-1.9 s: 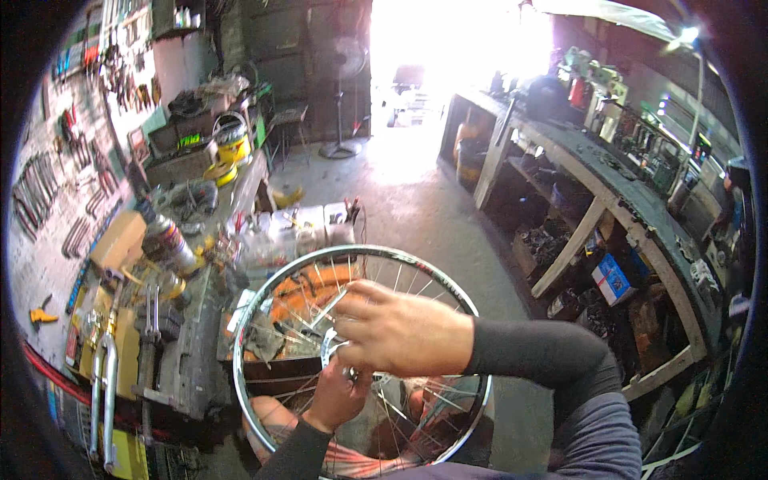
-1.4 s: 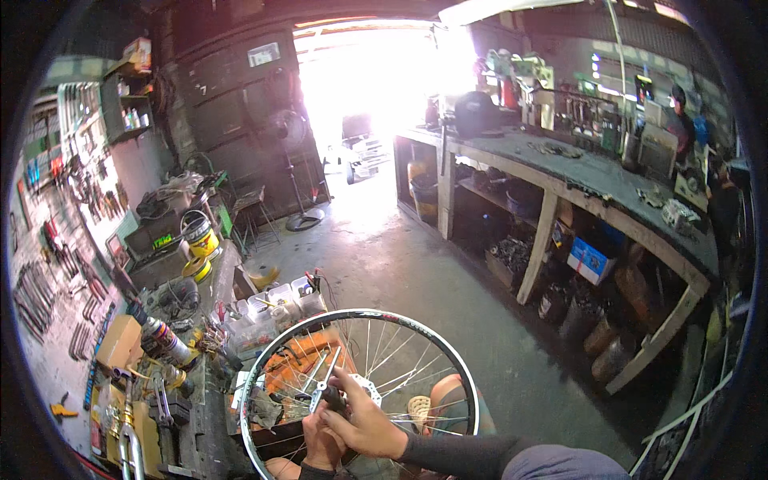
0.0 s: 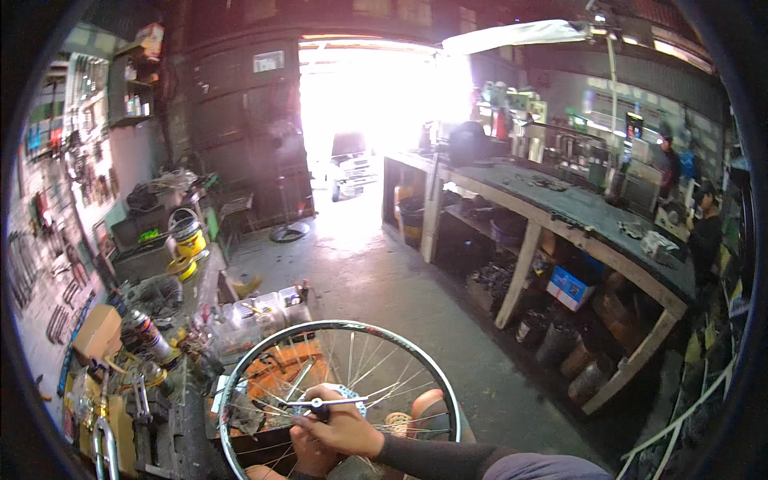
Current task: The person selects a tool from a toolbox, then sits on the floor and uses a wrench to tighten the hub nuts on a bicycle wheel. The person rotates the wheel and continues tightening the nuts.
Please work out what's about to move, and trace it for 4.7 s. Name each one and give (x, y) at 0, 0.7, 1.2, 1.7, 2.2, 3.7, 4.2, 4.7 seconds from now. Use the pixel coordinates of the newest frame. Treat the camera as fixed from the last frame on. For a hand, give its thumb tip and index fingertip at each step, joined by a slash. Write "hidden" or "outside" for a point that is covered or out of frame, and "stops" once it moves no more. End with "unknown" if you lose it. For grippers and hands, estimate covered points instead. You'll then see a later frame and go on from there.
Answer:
bicycle wheel with disc rotor: (340, 410) (340, 411) (341, 406) (343, 406) (343, 408) (314, 425) (308, 422) (306, 424)
T-handle wrench with black grip: (319, 408) (288, 393) (304, 400) (318, 410) (320, 404) (340, 400) (337, 398) (342, 393)
left hand: (333, 417)/(331, 410) (308, 421)/(303, 414) (314, 421)/(302, 412) (336, 417)/(327, 411) (336, 417)/(328, 411) (349, 419)/(341, 409) stops
right hand: (299, 416)/(306, 401) (282, 412)/(277, 391) (283, 415)/(285, 393) (300, 424)/(307, 413) (305, 424)/(301, 415) (334, 411)/(324, 379) (333, 415)/(328, 392) (338, 411)/(326, 386)

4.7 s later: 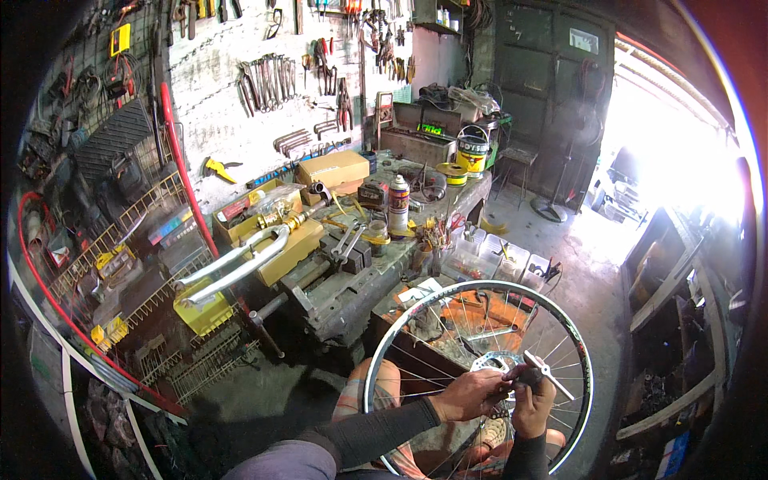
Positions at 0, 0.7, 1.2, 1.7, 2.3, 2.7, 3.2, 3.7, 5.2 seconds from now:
bicycle wheel with disc rotor: (485, 374) (485, 375) (488, 377) (499, 379) (499, 379) (497, 381) (491, 384) (491, 387) (527, 387)
T-handle wrench with black grip: (528, 376) (530, 373) (545, 377) (554, 374) (549, 381) (533, 356) (530, 359) (527, 365) (512, 353)
left hand: (503, 397)/(504, 382) (499, 398)/(506, 384) (498, 389)/(503, 384) (434, 296)/(436, 288) (394, 272)/(395, 268) (464, 381)/(470, 369) (487, 389)/(492, 378) (503, 385)/(500, 378) (481, 383)/(487, 376)
right hand: (510, 386)/(524, 360) (514, 379)/(528, 356) (529, 380)/(539, 359) (554, 384)/(561, 364) (542, 388)/(551, 368) (522, 359)/(524, 349) (518, 363)/(526, 352) (520, 376)/(536, 365) (514, 362)/(502, 344)

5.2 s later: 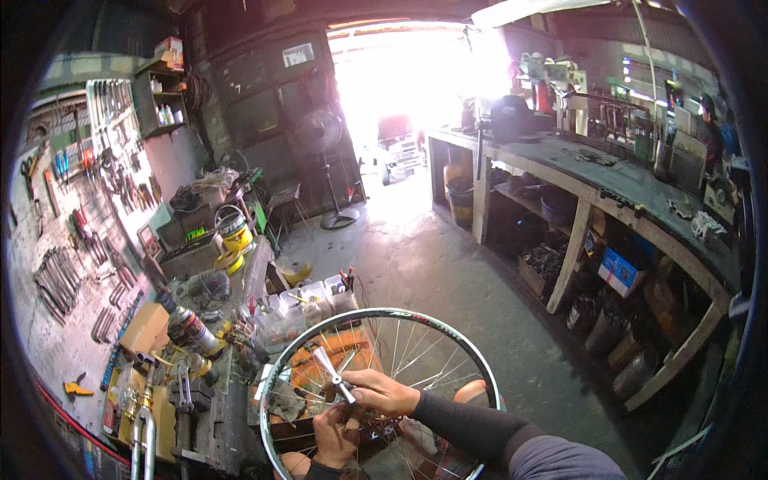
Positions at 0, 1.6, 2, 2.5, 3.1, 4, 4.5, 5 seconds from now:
T-handle wrench with black grip: (341, 386) (331, 407) (331, 401) (334, 399) (331, 408) (327, 403) (331, 397) (360, 353)
left hand: (356, 418)/(354, 410) (355, 424)/(350, 417) (349, 415)/(341, 404) (356, 418)/(349, 411) (353, 417)/(343, 406) (359, 423)/(350, 411) (356, 419)/(349, 410) (323, 408)/(318, 409)
right hand: (346, 394)/(329, 386) (339, 424)/(323, 407) (339, 417)/(328, 402) (339, 416)/(327, 399) (340, 420)/(325, 404) (340, 416)/(328, 400) (340, 412)/(331, 397) (348, 372)/(343, 360)

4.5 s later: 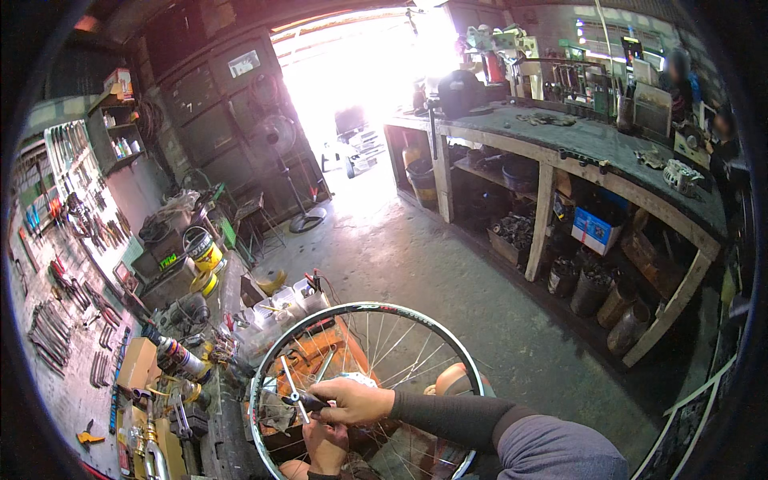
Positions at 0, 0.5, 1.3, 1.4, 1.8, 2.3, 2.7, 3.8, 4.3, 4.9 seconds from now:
T-handle wrench with black grip: (310, 401) (329, 353) (344, 337) (340, 339) (356, 332) (357, 328) (340, 352) (350, 375) (340, 383) (333, 383)
left hand: (343, 418)/(334, 410) (307, 412)/(303, 413) (222, 439)/(220, 436) (225, 440)/(221, 437) (241, 428)/(237, 426) (247, 420)/(248, 421) (242, 410)/(235, 404) (367, 408)/(354, 391) (364, 405)/(354, 387) (370, 401)/(348, 380)
right hand: (320, 414)/(310, 401) (320, 374)/(314, 362) (333, 356)/(327, 342) (332, 357)/(325, 341) (347, 347)/(339, 327) (347, 343)/(339, 325) (331, 370)/(326, 358) (338, 387)/(344, 371) (328, 393)/(329, 344) (312, 384)/(315, 370)

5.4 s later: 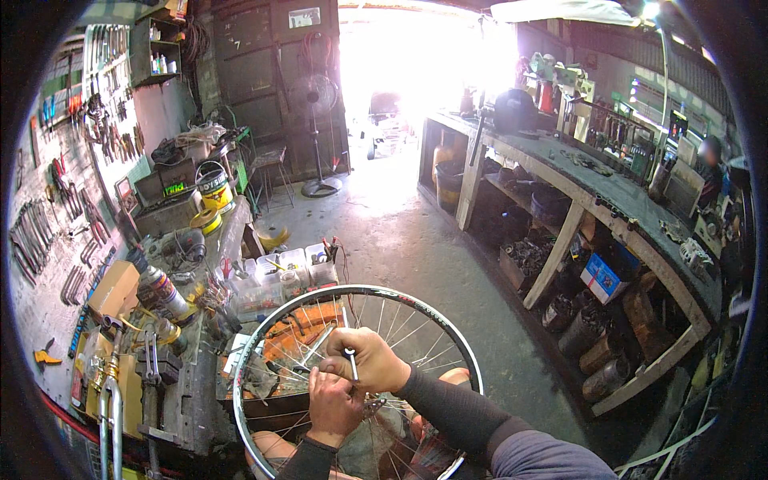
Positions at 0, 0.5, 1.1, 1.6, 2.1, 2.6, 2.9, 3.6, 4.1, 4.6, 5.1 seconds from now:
T-handle wrench with black grip: (352, 360) (358, 358) (345, 351) (342, 340) (351, 376) (362, 368) (349, 358) (346, 367) (363, 356) (348, 361) (366, 371)
right hand: (319, 365)/(336, 356) (373, 351)/(386, 295) (343, 343)/(329, 337) (343, 364)/(344, 367) (362, 375)/(353, 367) (357, 359)/(331, 358) (328, 306)/(314, 346) (360, 380)/(350, 369) (348, 315)/(337, 358) (352, 368)/(361, 358) (356, 387)/(347, 363)

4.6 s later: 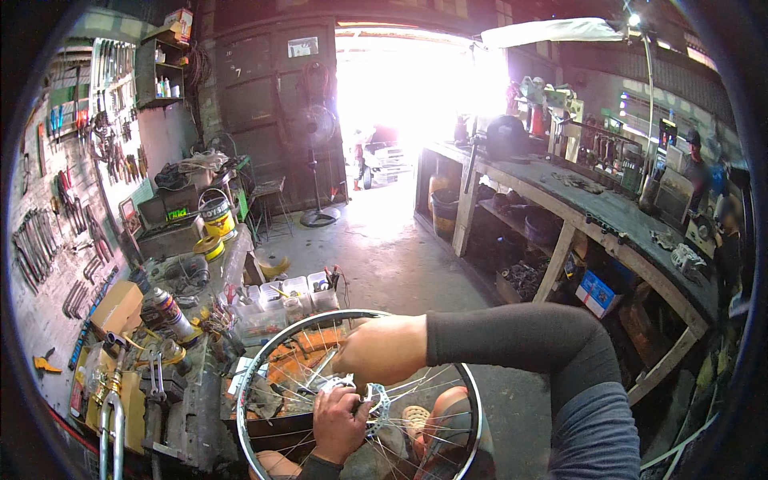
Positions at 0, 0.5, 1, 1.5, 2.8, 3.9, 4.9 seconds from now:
T-handle wrench with black grip: (354, 378) (372, 387) (361, 375) (367, 391) (352, 376) (348, 377) (358, 374)
left hand: (372, 406)/(359, 402) (374, 405)/(362, 397) (375, 403)/(362, 400) (373, 404)/(360, 398) (354, 400)/(351, 399) (359, 400)/(352, 399) (367, 404)/(362, 403)
right hand: (359, 385)/(367, 376) (363, 401)/(354, 380) (353, 336)/(335, 363) (370, 373)/(347, 354) (358, 382)/(345, 360) (362, 356)/(328, 368) (361, 369)/(344, 362)

